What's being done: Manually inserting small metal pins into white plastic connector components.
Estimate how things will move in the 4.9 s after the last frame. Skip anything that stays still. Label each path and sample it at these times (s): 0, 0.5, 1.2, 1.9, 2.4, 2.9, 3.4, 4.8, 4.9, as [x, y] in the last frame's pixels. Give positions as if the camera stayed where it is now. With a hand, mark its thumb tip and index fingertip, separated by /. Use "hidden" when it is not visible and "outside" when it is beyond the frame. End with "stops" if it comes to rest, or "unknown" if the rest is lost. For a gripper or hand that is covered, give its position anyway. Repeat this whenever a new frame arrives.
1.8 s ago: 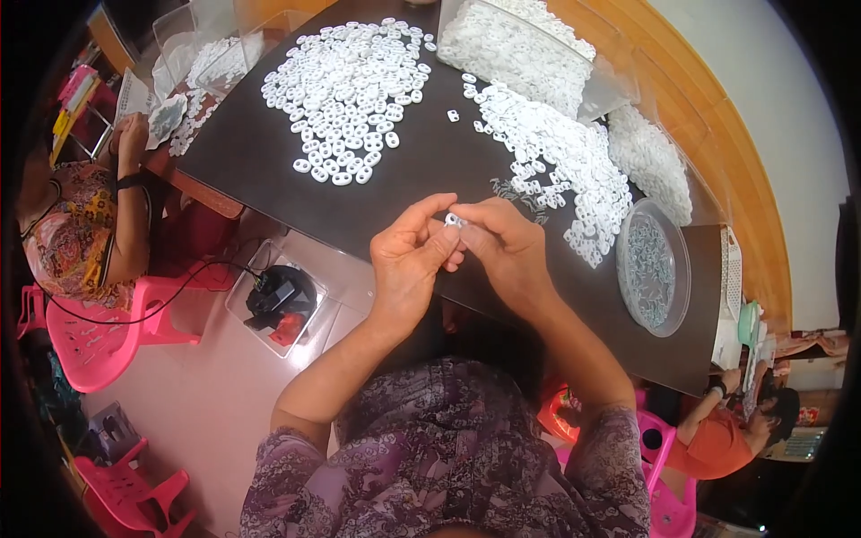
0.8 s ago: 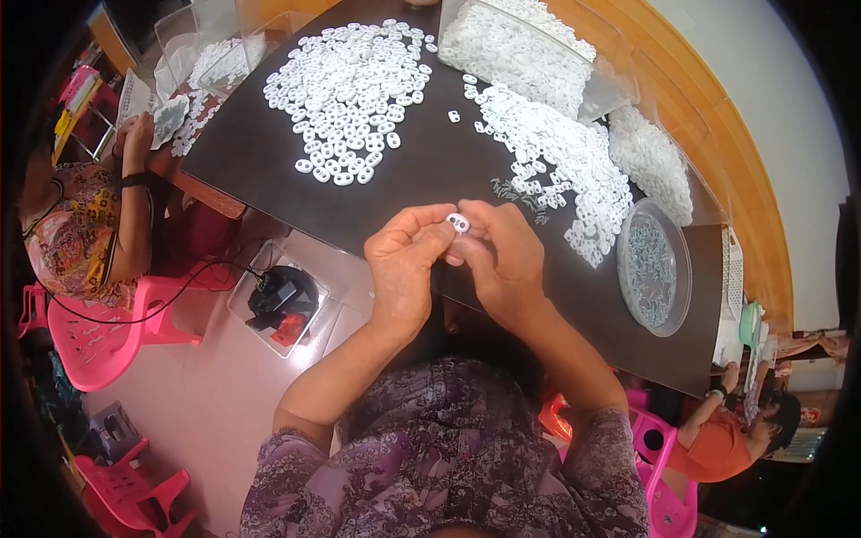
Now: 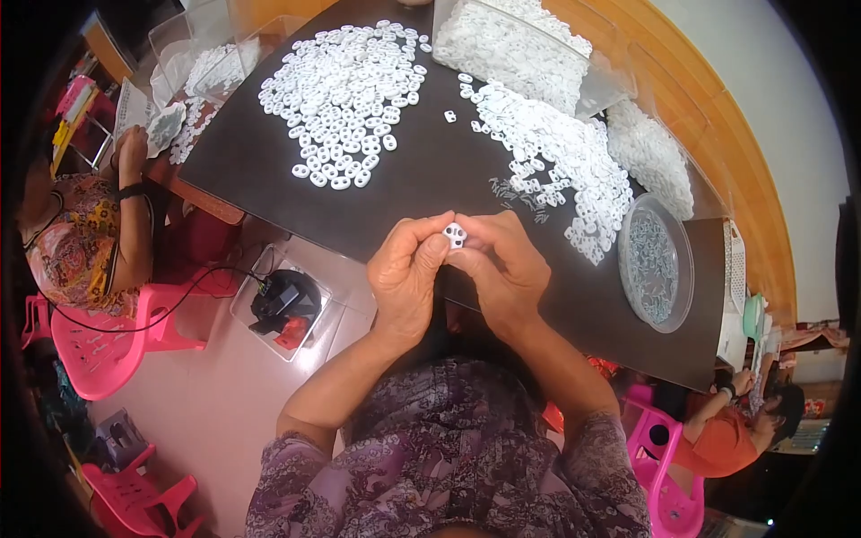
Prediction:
white plastic connector base: [449, 116] [449, 116] [449, 116] [449, 116] [449, 116] [454, 152] [458, 194] [473, 221] [471, 221]
left hand: [443, 236]/[449, 219] [436, 241]/[440, 230] [422, 240]/[435, 225] [424, 232]/[438, 231] [430, 131]/[440, 121] [438, 133]/[442, 131] [449, 185]/[453, 195] [468, 220]/[472, 225] [467, 220]/[471, 224]
right hand: [456, 251]/[462, 222] [446, 254]/[455, 227] [434, 254]/[450, 230] [435, 246]/[450, 234] [659, 114]/[663, 108] [657, 117]/[659, 108] [508, 213]/[510, 207] [527, 201]/[526, 192] [524, 204]/[524, 194]

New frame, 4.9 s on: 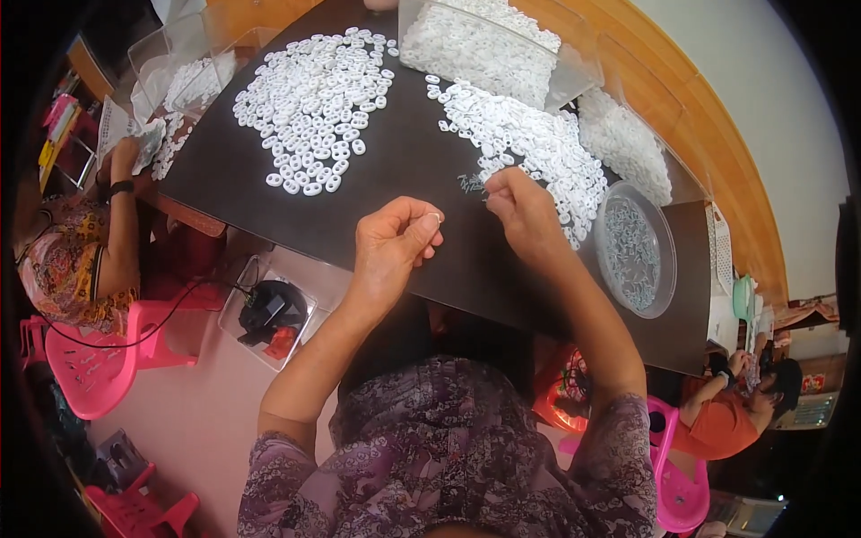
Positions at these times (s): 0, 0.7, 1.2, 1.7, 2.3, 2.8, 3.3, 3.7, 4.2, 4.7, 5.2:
white plastic connector base: [439, 217] [436, 231] [429, 236] [417, 231] [406, 215] [414, 213] [409, 213] [412, 214] [414, 213] [416, 221] [416, 235]
small metal pin: hidden [447, 237] [440, 239] [433, 229] [424, 218] [430, 218] [426, 216] [428, 216] [430, 214] [429, 219] [429, 233]
white oval connector cover: hidden hidden hidden hidden hidden hidden [410, 123] [412, 131] [445, 192] [443, 220] [438, 227]
left hand: [437, 216]/[442, 220] [440, 233]/[445, 236] [436, 238]/[439, 236] [422, 234]/[426, 224] [410, 218]/[417, 205] [417, 219]/[422, 208] [412, 218]/[418, 207] [415, 218]/[419, 208] [417, 217]/[424, 206] [419, 224]/[425, 212] [420, 234]/[427, 227]
right hand: [496, 198]/[495, 188] [456, 241]/[457, 218] [445, 242]/[450, 220] [437, 231]/[440, 214] [459, 185]/[454, 178] [441, 100]/[423, 86] [452, 130]/[441, 121] [422, 130]/[416, 125] [452, 198]/[445, 183] [453, 222]/[443, 210] [447, 216]/[437, 214]

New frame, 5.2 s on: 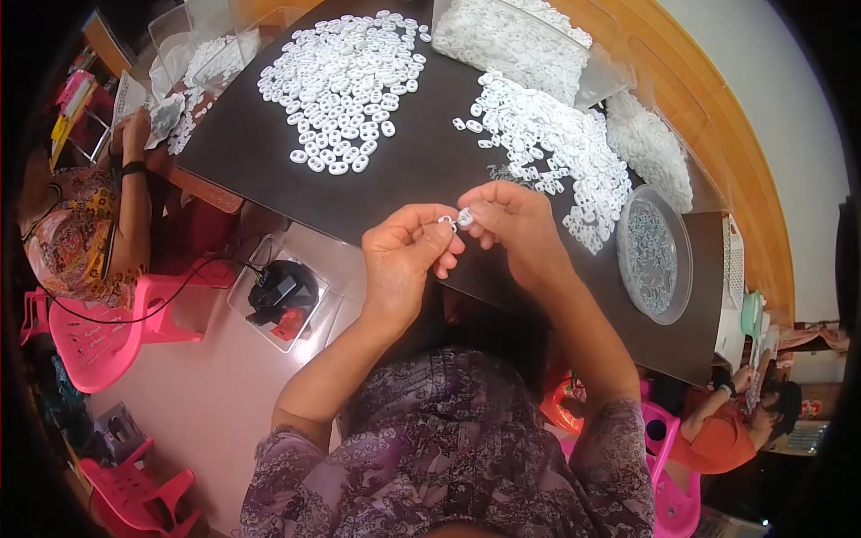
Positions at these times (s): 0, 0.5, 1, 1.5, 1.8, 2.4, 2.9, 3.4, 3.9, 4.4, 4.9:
white plastic connector base: [447, 222] [445, 228] [439, 228] [443, 225] [445, 219] [455, 211] [467, 215] [464, 224] [460, 233] [461, 237] [467, 245]
white oval connector cover: [465, 217] [467, 217] [459, 220] [455, 220] [456, 215] [463, 211] [473, 221] [468, 224] [465, 233] [466, 237] [473, 245]
left hand: [447, 222]/[454, 215] [448, 229]/[454, 221] [444, 231]/[449, 221] [448, 231]/[451, 217] [452, 226]/[452, 201] [457, 219]/[457, 192] [459, 221]/[465, 200] [457, 230]/[461, 207] [450, 236]/[452, 219] [449, 237]/[453, 221] [455, 242]/[459, 230]
right hand: [475, 206]/[465, 204] [475, 210]/[467, 200] [467, 219]/[459, 205] [467, 222]/[456, 204] [468, 222]/[459, 205] [471, 227]/[465, 202] [479, 231]/[478, 201] [468, 240]/[474, 211] [461, 244]/[471, 219] [467, 249]/[472, 221] [463, 254]/[480, 228]

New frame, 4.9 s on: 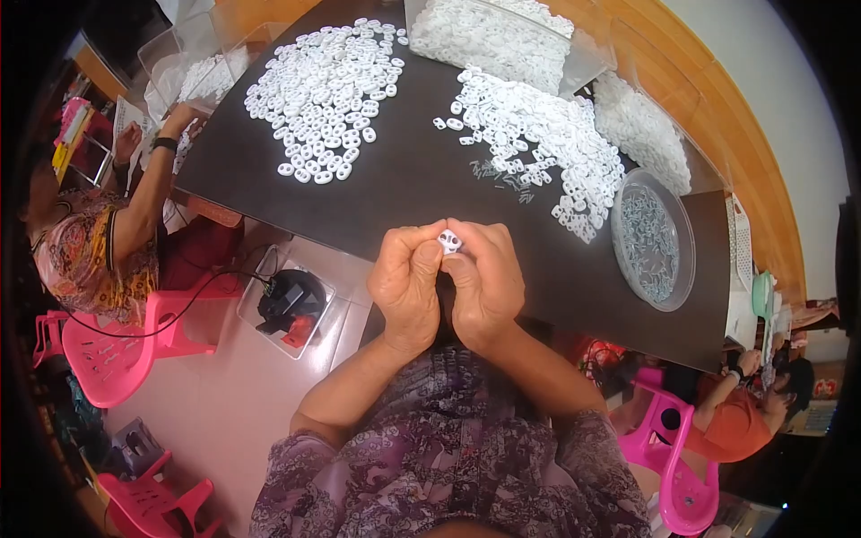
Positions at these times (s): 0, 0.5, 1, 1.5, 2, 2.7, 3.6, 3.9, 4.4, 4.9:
white plastic connector base: [448, 242] [469, 243] [486, 227] hidden hidden hidden hidden hidden hidden hidden
white oval connector cover: [452, 242] [471, 244] [489, 227] hidden hidden hidden hidden hidden hidden hidden
white plastic connector base: [439, 122] [439, 122] [439, 122] [439, 122] [439, 122] hidden [463, 208] [472, 221] [471, 232] [464, 230]
small metal pin: hidden hidden hidden hidden hidden hidden [493, 206] [481, 226] [477, 239] [470, 243]
left hand: [435, 240]/[439, 228] [458, 239]/[461, 231] [470, 229]/[468, 199] [432, 183]/[435, 171] [421, 150]/[424, 140] [433, 126]/[425, 120] [464, 206]/[462, 208] [474, 217]/[476, 221] [473, 229]/[474, 233] unknown
right hand: [445, 252]/[458, 225] [474, 247]/[476, 226] [496, 234]/[502, 213] [663, 88]/[662, 75] [476, 162]/[476, 161] [524, 192]/[527, 188] [504, 210]/[507, 207] [493, 236]/[491, 220] [486, 241]/[485, 226] [480, 243]/[478, 228]

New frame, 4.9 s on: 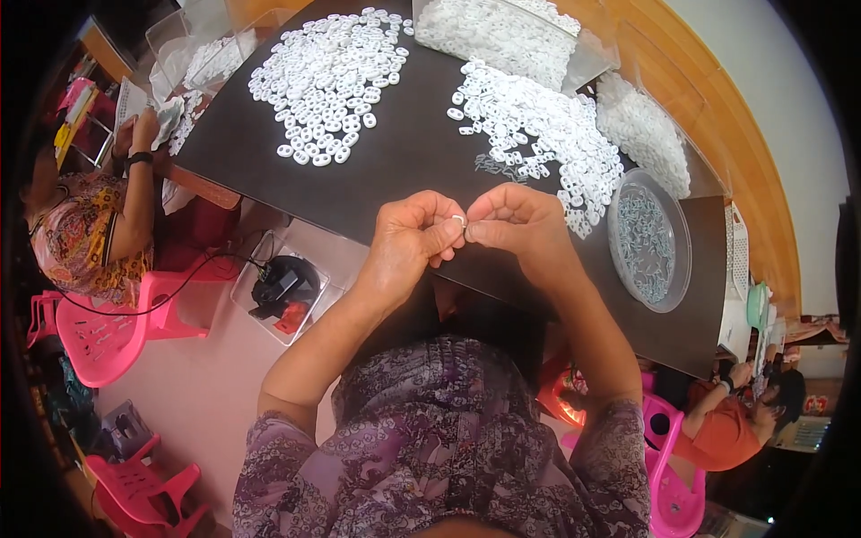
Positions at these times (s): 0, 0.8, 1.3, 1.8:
white plastic connector base: [459, 217] [446, 215] [438, 200] [431, 193]
small metal pin: [464, 230] [452, 223] [454, 204] [447, 198]
right hand: [474, 231]/[473, 216] [459, 218]/[459, 205] [475, 182]/[470, 181] [458, 119]/[464, 119]

